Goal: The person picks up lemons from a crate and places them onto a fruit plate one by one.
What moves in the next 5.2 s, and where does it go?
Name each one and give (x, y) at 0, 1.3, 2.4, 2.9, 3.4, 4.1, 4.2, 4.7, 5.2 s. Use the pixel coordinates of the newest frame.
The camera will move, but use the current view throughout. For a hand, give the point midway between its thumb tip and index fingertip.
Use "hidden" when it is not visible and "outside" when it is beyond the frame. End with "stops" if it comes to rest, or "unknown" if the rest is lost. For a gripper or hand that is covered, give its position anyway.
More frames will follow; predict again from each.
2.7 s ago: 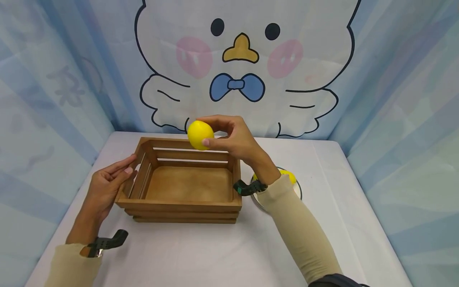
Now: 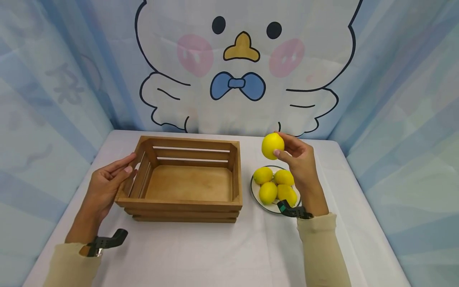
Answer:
yellow lemon: (273, 146) (275, 169) (276, 176) stops
left hand: (138, 161) (138, 161) (138, 160) (139, 161) (138, 161) (122, 154) (122, 153) (156, 155) (191, 155)
right hand: (275, 142) (275, 164) (276, 170) (277, 170) (276, 170) (277, 171) (277, 170) (277, 165) (265, 160)

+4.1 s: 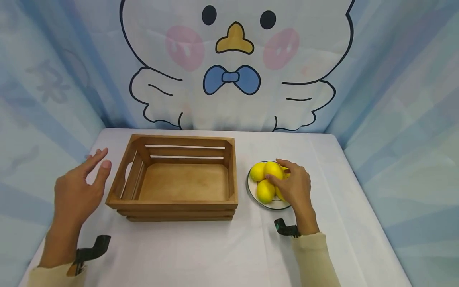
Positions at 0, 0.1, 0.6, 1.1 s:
left hand: (111, 154) (110, 154) (145, 154) (183, 154)
right hand: (273, 167) (273, 167) (273, 162) (261, 157)

